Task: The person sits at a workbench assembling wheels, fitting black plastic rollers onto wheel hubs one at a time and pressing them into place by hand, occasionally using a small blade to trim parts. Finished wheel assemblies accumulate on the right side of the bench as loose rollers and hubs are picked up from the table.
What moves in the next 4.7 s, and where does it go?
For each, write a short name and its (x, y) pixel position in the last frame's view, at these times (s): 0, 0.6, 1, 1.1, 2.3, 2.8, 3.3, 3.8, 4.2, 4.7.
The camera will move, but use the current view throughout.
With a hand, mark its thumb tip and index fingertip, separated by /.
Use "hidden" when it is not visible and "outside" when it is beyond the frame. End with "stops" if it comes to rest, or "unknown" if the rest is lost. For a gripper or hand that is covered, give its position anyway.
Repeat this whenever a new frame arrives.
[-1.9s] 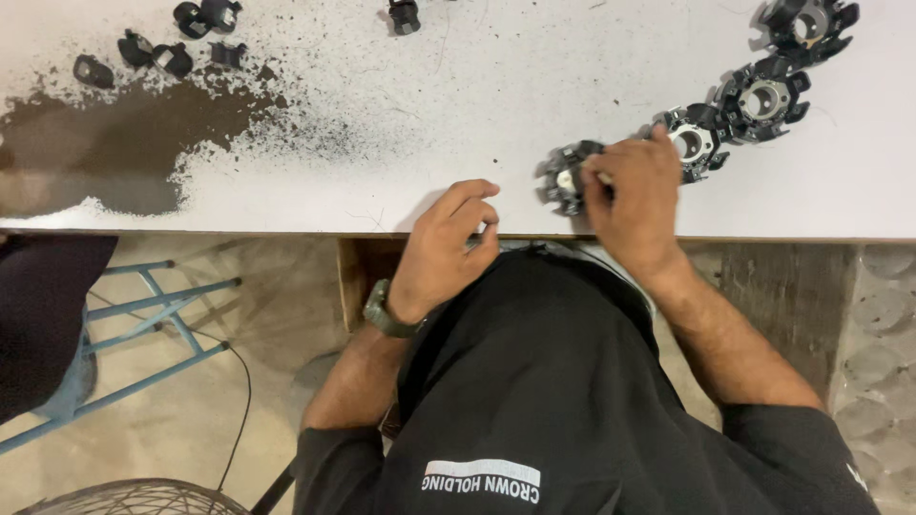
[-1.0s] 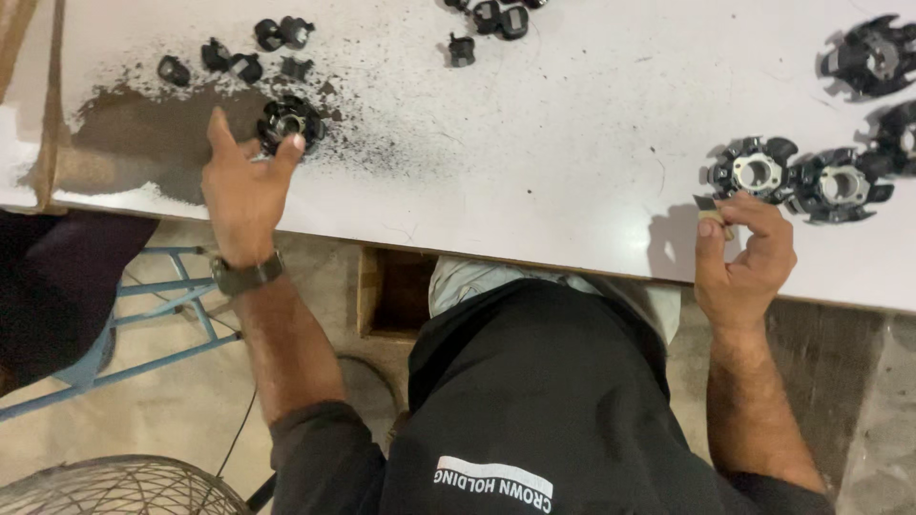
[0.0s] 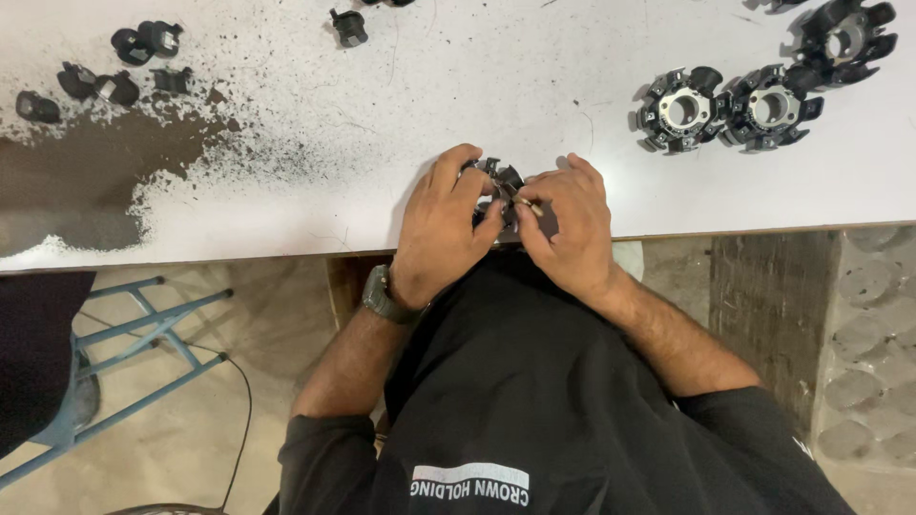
left hand: (497, 203)/(488, 184) (498, 204)/(495, 191) (492, 196)/(485, 195) (492, 196)/(484, 195) (495, 200)/(488, 197) (493, 201)/(484, 199) (492, 201)/(485, 202) (484, 192)/(481, 169) (483, 212)/(488, 194) (477, 197)/(473, 186)
right hand: (522, 206)/(527, 193) (517, 206)/(519, 192) (515, 208)/(517, 195) (513, 208)/(515, 197) (513, 211)/(513, 198) (519, 214)/(521, 202) (517, 211)/(513, 202) (518, 198)/(521, 190) (516, 198)/(517, 186) (511, 212)/(509, 198)

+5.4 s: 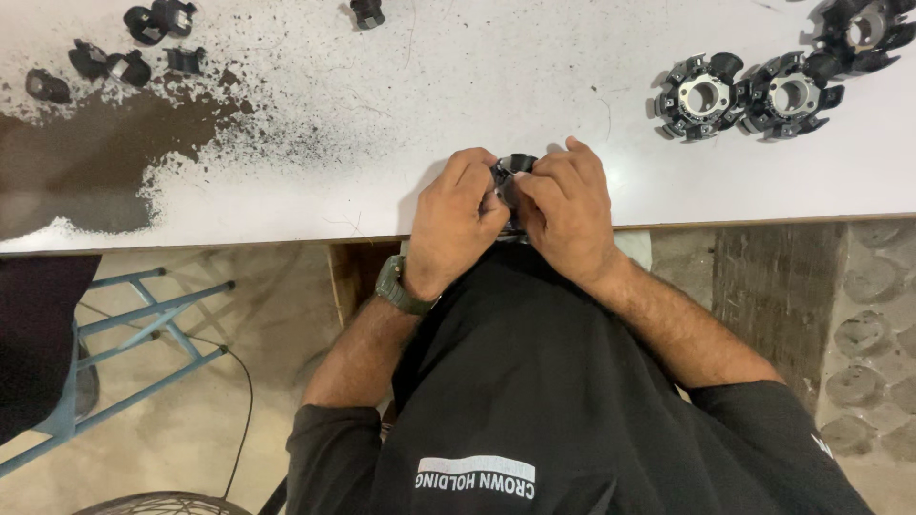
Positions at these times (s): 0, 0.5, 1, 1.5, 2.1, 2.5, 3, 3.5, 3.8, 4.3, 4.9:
small blade with cream handle: (518, 186) (667, 86) (590, 167) (557, 178) (541, 169) (548, 201) (542, 200) (547, 204) (542, 205) (552, 192) (552, 182)
black wheel with metal hub: (701, 97) (735, 56) (748, 58) stops
black wheel with metal hub: (512, 195) (648, 92) (662, 82) stops
black wheel with metal hub: hidden (30, 202) (237, 130) (498, 188) (517, 193) (522, 195) (514, 194) (515, 191) (513, 193) (510, 193) (520, 194)
left hand: (491, 192)/(490, 181) (428, 252)/(432, 231) (288, 148)/(179, 71) (521, 225)/(486, 138) (458, 219)/(449, 203) (520, 194)/(512, 175) (514, 200)/(511, 189) (515, 186)/(508, 186) (512, 191)/(507, 189) (509, 191)/(497, 175) (496, 193)/(501, 181)
right hand: (523, 191)/(521, 180) (661, 102)/(669, 99) (589, 179)/(602, 165) (560, 185)/(571, 171) (543, 177)/(555, 166) (546, 203)/(555, 190) (536, 201)/(540, 185) (538, 204)/(544, 188) (534, 202)/(536, 190) (544, 191)/(551, 179) (544, 185)/(550, 170)

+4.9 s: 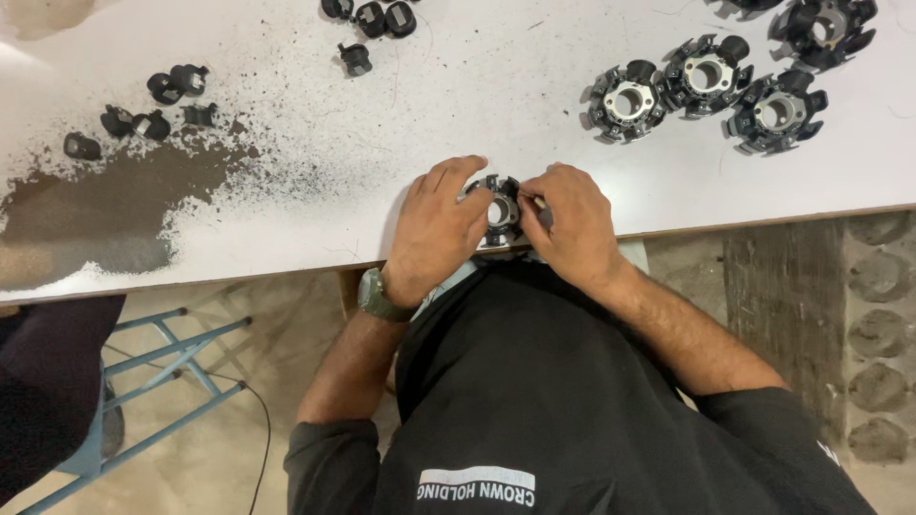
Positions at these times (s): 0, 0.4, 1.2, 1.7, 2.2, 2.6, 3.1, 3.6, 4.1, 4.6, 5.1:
small blade with cream handle: (535, 200) (528, 216) (525, 219) (514, 217) (507, 209) (594, 179) (594, 179) (594, 179) (594, 179) (594, 179) (590, 168)
black wheel with metal hub: (707, 74) (707, 74) (707, 74) (707, 74) (707, 74) (707, 74) (707, 74) (750, 82) (650, 62) outside outside
black wheel with metal hub: (777, 113) (777, 113) (777, 113) (777, 113) (777, 113) (777, 113) (878, 77) (854, 6) outside outside outside
black wheel with metal hub: (826, 29) (826, 29) (826, 29) (826, 29) (826, 29) (826, 29) (826, 29) (835, 11) outside outside outside
black wheel with metal hub: (747, 4) (747, 4) (747, 4) (747, 4) (747, 4) (747, 4) (747, 4) (747, 4) outside outside outside
black wheel with metal hub: (625, 103) (625, 103) (625, 103) (625, 103) (625, 103) (625, 103) (644, 94) (767, 64) (662, 45) outside outside
black wheel with metal hub: (495, 212) (499, 214) (495, 217) (493, 220) (489, 221) (515, 211) (654, 77) (784, 48) (676, 28) outside outside
left hand: (481, 213)/(484, 201) (486, 199)/(486, 185) (481, 210)/(481, 200) (478, 217)/(476, 215) (478, 220)/(476, 214) (548, 248)/(533, 167) (657, 132)/(682, 27) (746, 120)/(822, 12) (666, 98)/outside outside (466, 117)/(460, 84)
right hand: (525, 203)/(527, 188) (517, 216)/(519, 202) (511, 218)/(514, 206) (507, 220)/(508, 212) (506, 219)/(501, 214) (611, 180)/(631, 162) (785, 106)/(834, 93) (788, 63)/(849, 12) outside outside (595, 172)/(603, 159)

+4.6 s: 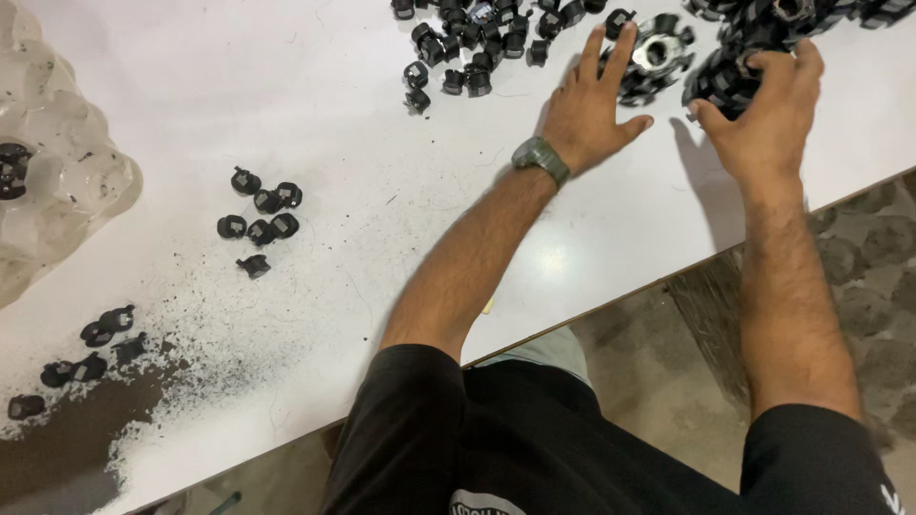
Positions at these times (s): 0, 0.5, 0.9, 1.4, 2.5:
small blade with cream handle: (488, 306) (472, 292) (480, 290) (452, 263) (484, 302)
black wheel with metal hub: (733, 80) (689, 116) stops
black wheel with metal hub: (724, 87) (682, 123) hidden hidden hidden
black wheel with metal hub: (716, 94) (680, 128) hidden hidden hidden
bunch of black plastic rollers: (86, 358) (86, 358) (86, 358) (141, 330) (378, 289)
left hand: (666, 114)/outside (340, 301)/(330, 277) (43, 339)/(0, 350) (131, 324)/(112, 308) (385, 338)/(366, 316)
right hand: (699, 108)/(755, 62) (470, 301)/(471, 290) (479, 314)/(480, 300) (456, 282)/(450, 269) (485, 315)/(489, 305)

